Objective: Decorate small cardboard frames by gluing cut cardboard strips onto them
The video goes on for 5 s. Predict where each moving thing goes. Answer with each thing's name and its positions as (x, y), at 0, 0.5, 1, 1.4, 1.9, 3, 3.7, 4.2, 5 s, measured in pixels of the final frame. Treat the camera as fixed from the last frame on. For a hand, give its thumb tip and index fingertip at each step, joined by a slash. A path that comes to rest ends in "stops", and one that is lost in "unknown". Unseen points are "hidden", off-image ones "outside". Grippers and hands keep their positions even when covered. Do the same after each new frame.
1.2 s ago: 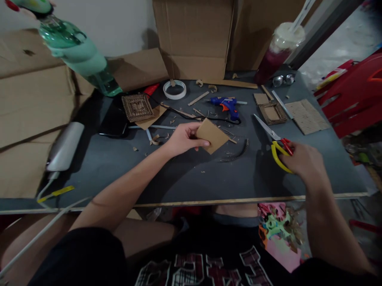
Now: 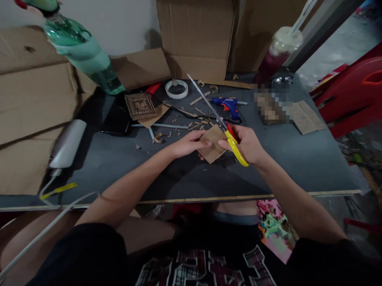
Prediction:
square cardboard piece: (213, 144) (200, 123) (195, 122) (198, 132) (198, 133) (201, 134) (203, 137) (207, 146) (206, 142)
red and yellow scissors: (224, 129) (247, 124) (233, 149) (231, 154) (232, 156) (233, 156) (233, 153) stops
left hand: (215, 145)/(217, 141) (199, 120)/(195, 129) (192, 120)/(189, 130) (194, 130)/(191, 141) (194, 132)/(192, 143) (197, 133)/(190, 139) (208, 123)/(204, 127) (212, 129)/(210, 136) (210, 125)/(208, 133)
right hand: (215, 144)/(226, 139) (233, 133)/(243, 137) (229, 164)/(234, 162) (230, 163)/(232, 171) (223, 164)/(238, 173) (226, 160)/(236, 172) (225, 166)/(239, 169) (225, 162)/(238, 167) (222, 158)/(233, 167)

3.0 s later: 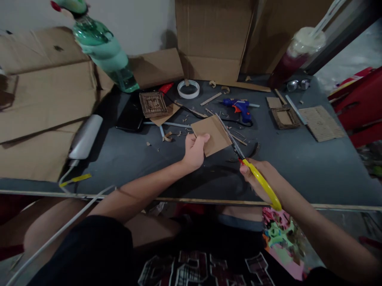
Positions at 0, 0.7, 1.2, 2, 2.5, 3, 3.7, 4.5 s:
square cardboard piece: (211, 135) (213, 138) (217, 148) (216, 144) (207, 123) (212, 128) (213, 135) (213, 136)
red and yellow scissors: (244, 160) (243, 157) (242, 159) (241, 157) (254, 151) (265, 159) (258, 156) (260, 157)
left hand: (208, 134)/(200, 140) (219, 124)/(215, 129) (224, 131)/(220, 138) (222, 127)/(218, 134) (203, 108)/(202, 118) (209, 113)/(207, 121) (215, 120)/(210, 130) (215, 122)/(210, 131)
right hand: (237, 163)/(245, 177) (235, 169)/(248, 173) (235, 165)/(247, 171) (231, 161)/(242, 171) (254, 163)/(247, 162) (269, 173)/(259, 172) (243, 169)/(264, 153) (246, 171)/(266, 154)

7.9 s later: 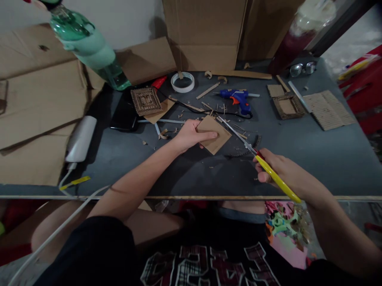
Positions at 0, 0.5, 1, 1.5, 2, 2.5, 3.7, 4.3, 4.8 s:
square cardboard piece: (214, 135) (214, 135) (212, 129) (213, 130) (212, 131) (211, 135) (216, 142) (218, 146) (221, 151)
red and yellow scissors: hidden hidden (260, 151) (261, 149) (262, 150) (255, 157) (259, 165) (254, 164) (247, 160)
left hand: (221, 136)/(215, 134) (221, 136)/(215, 134) (219, 129)/(213, 128) (219, 135)/(215, 130) (219, 135)/(214, 131) (219, 141)/(213, 136) (224, 149)/(218, 145) (225, 151)/(217, 148) (229, 156)/(219, 152)

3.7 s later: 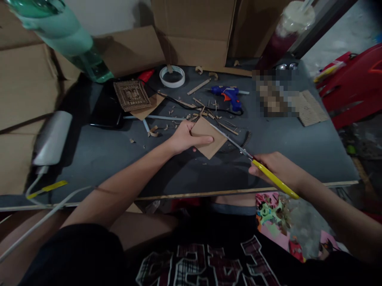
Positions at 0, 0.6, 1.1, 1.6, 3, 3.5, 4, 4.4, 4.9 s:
square cardboard piece: (209, 138) (212, 142) (214, 146) (206, 143) (215, 143) stops
red and yellow scissors: (251, 159) (247, 158) (240, 155) (284, 122) (275, 125) stops
thin corrugated cardboard strip: (244, 143) (244, 143) (244, 143) (244, 143) (218, 125) stops
left hand: (218, 145)/(211, 141) (219, 147)/(211, 144) (223, 151)/(213, 148) (215, 148)/(206, 142) (206, 127)/(208, 125) (202, 128)/(205, 127) (202, 127)/(203, 126) (204, 129)/(208, 128) (203, 130)/(206, 130)
right hand: (243, 168)/(259, 173) (234, 162)/(254, 173) (230, 162)/(244, 169) (269, 127)/(276, 139) (223, 128)/(219, 127) stops

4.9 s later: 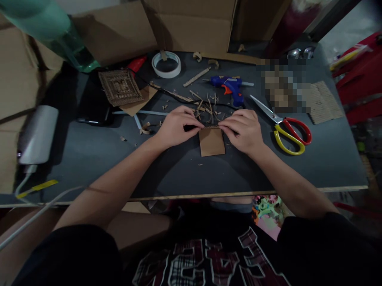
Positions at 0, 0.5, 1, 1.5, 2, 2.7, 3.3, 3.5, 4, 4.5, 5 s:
thin corrugated cardboard strip: (215, 126) (216, 127) (218, 129) (219, 128) (221, 130) (222, 130) (218, 131) (219, 130) (216, 133) (218, 129) (220, 128)
right hand: (220, 125)/(217, 125) (220, 127)/(217, 126) (222, 125)/(218, 127) (224, 128)/(219, 126) (223, 131)/(227, 136) (231, 132)/(218, 133) (226, 132)/(217, 132) (224, 131)/(216, 130) (223, 131)/(219, 131) (225, 128)/(219, 129) (229, 125)/(220, 129)

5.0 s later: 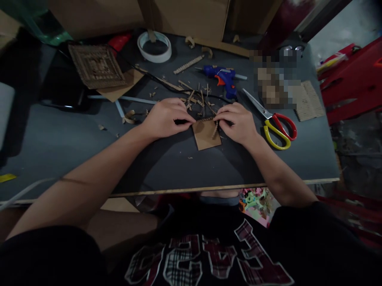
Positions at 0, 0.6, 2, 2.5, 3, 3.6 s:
red and yellow scissors: (269, 118) (269, 118) (268, 119) (270, 119) (257, 126) (231, 140)
thin corrugated cardboard strip: (212, 119) (210, 117) (214, 113) (212, 108) (215, 97) (216, 93)
left hand: (192, 121)/(195, 124) (192, 120)/(195, 118) (203, 117)/(200, 117) (204, 114)/(200, 112) (201, 112)/(185, 91) (202, 110)/(190, 98)
right hand: (221, 118)/(212, 122) (216, 119)/(212, 116) (282, 140)/(290, 126) (276, 136)/(276, 128) unknown

